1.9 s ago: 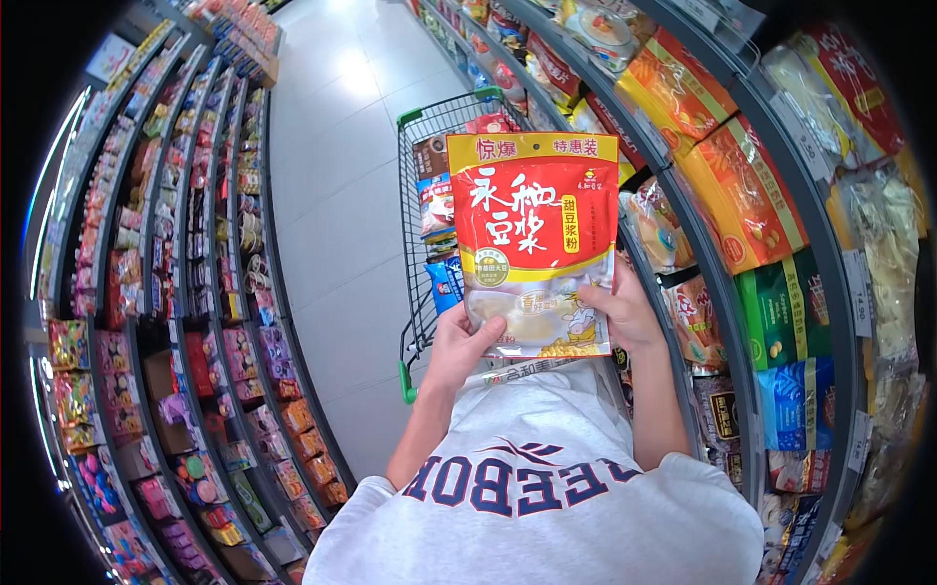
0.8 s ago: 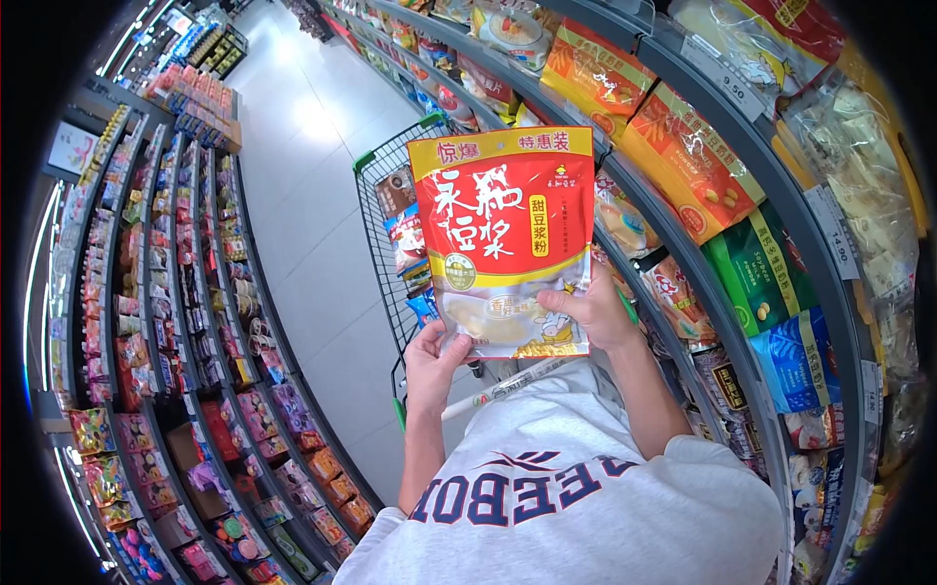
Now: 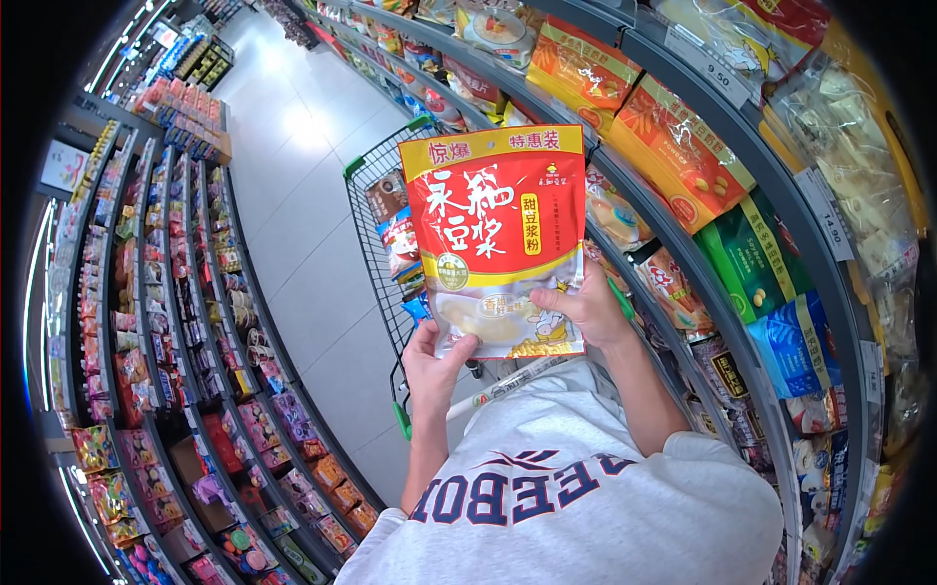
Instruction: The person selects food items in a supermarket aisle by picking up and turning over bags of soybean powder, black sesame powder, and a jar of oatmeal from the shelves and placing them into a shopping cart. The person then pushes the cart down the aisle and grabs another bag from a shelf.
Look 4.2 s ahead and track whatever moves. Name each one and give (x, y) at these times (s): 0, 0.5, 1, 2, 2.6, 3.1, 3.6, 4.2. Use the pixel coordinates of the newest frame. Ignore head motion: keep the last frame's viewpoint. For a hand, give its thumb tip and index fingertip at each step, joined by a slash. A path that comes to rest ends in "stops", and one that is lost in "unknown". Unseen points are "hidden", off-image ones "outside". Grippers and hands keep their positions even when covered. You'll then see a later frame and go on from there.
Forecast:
red and yellow soy milk powder bag: (498, 241) (500, 245) (501, 245) (496, 245) (540, 263) (529, 265) (553, 251) (502, 255)
left hand: (474, 339)/(457, 324) (464, 334)/(457, 323) (435, 330)/(450, 328) (464, 332)/(447, 302) (578, 426)/(589, 376) (575, 326)/(560, 263) (507, 324)/(467, 276) (450, 320)/(451, 304)
right hand: (533, 298)/(530, 256) (532, 299)/(529, 259) (532, 301)/(530, 262) (532, 299)/(527, 260) (587, 249)/(526, 233) (579, 249)/(519, 240) (592, 246)/(534, 237) (553, 272)/(543, 238)

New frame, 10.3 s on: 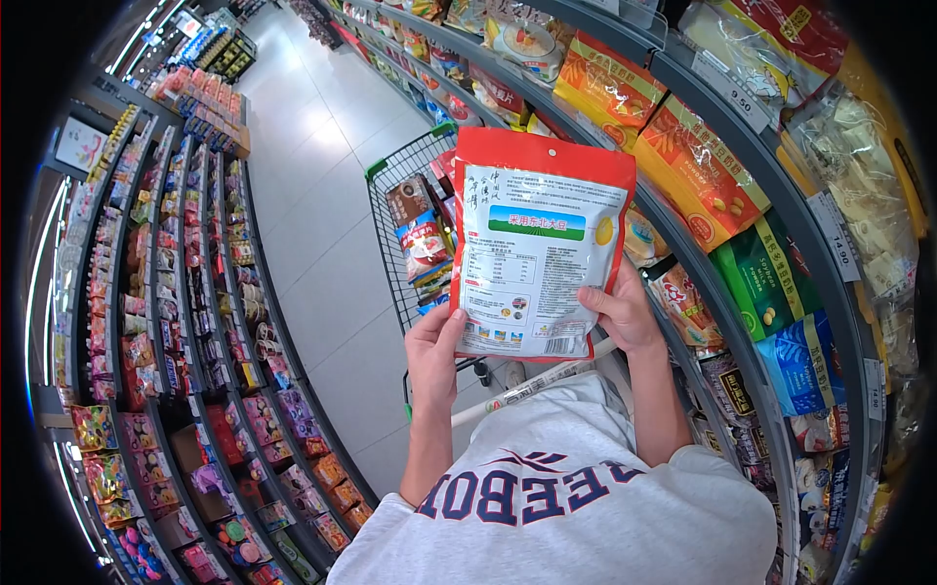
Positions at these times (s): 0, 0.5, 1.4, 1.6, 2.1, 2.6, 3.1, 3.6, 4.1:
red and yellow soy milk powder bag: (537, 246) (537, 247) (538, 252) (538, 253) (535, 270) (532, 277) (511, 271) (505, 261) (507, 259)

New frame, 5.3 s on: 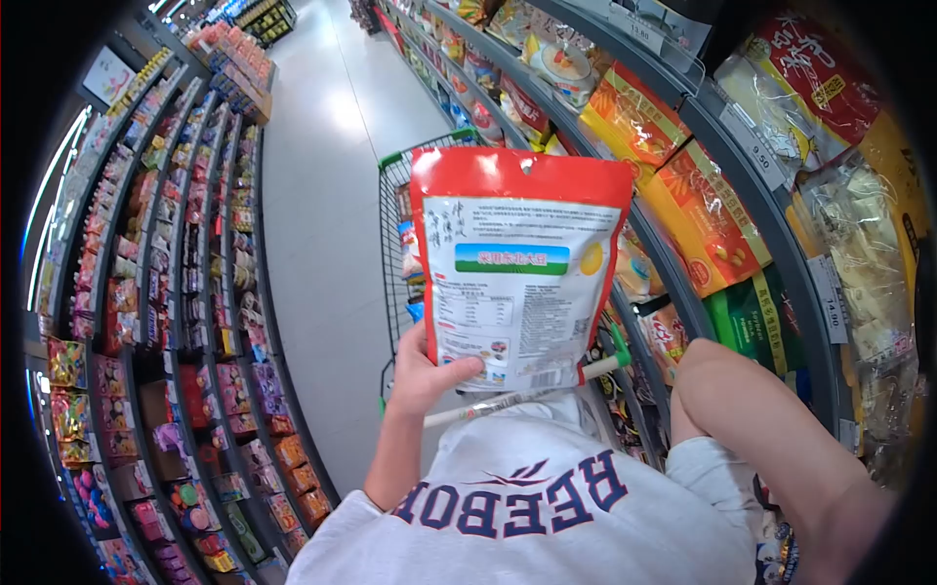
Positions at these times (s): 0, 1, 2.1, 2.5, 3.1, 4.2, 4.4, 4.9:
red and yellow soy milk powder bag: (517, 271) (508, 268) (448, 289) (453, 300) (443, 306) (465, 311) (466, 310) (477, 295)
left hand: (487, 364)/(475, 315) (481, 363)/(467, 314) (385, 337)/(391, 326) (384, 336)/(391, 333) (377, 342)/(385, 338) (400, 332)/(410, 326) (401, 332)/(411, 327) (416, 323)/(426, 320)

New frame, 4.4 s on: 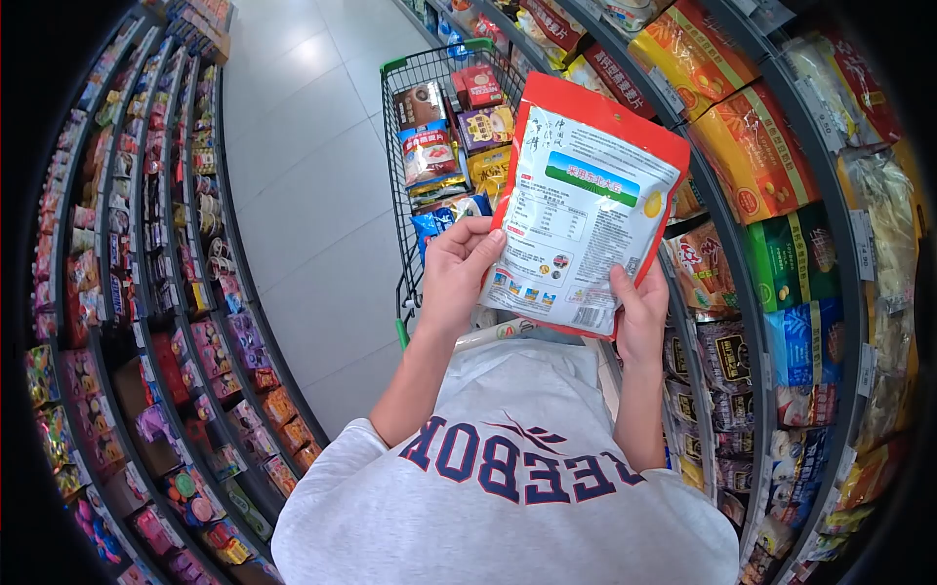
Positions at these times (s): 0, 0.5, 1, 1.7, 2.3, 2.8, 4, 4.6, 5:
red and yellow soy milk powder bag: (581, 208) (570, 196) (559, 184) (561, 176) (547, 180) (511, 199) (515, 210) (499, 201) (499, 201)
left hand: (500, 233)/(507, 228) (520, 222)/(527, 220) (552, 210)/(556, 207) (642, 245)/(643, 224) (510, 252)/(500, 243) (484, 258)/(475, 251) (480, 252)/(480, 244) (456, 237)/(450, 236) (451, 245)/(447, 253)
right hand: (614, 265)/(621, 238) (630, 238)/(625, 217) (650, 214)/(643, 197) (638, 212)/(621, 191) (571, 164)/(568, 155) (525, 193)/(527, 170) (494, 204)/(481, 173) (505, 211)/(508, 196) (548, 237)/(558, 219)

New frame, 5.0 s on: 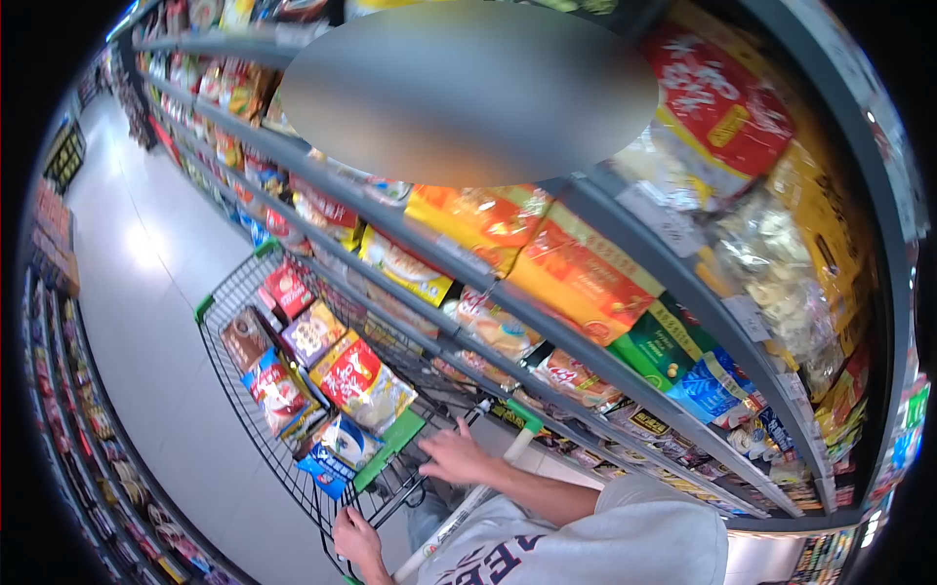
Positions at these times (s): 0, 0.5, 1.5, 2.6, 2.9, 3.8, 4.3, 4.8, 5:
yellow soy milk powder bag with clear window: (791, 252) (791, 252) (791, 252) (791, 252) (791, 252) (814, 259) (767, 370) (553, 476) (552, 472)
left hand: (350, 511)/(350, 514) (369, 523)/(360, 524) (388, 543)/(382, 543) (393, 551)/(393, 554) (395, 550)/(390, 551) (393, 551)/(393, 553) (403, 544)/(392, 540) (532, 556)/(461, 511) (544, 556)/(477, 512)
right hand: (423, 469)/(423, 442) (443, 493)/(442, 469) (466, 509)/(460, 488) (594, 474)/(606, 443) (802, 354)/(838, 346) (828, 310)/(826, 308) (779, 443)/(779, 412) (610, 519)/(602, 474) (611, 482)/(588, 450)

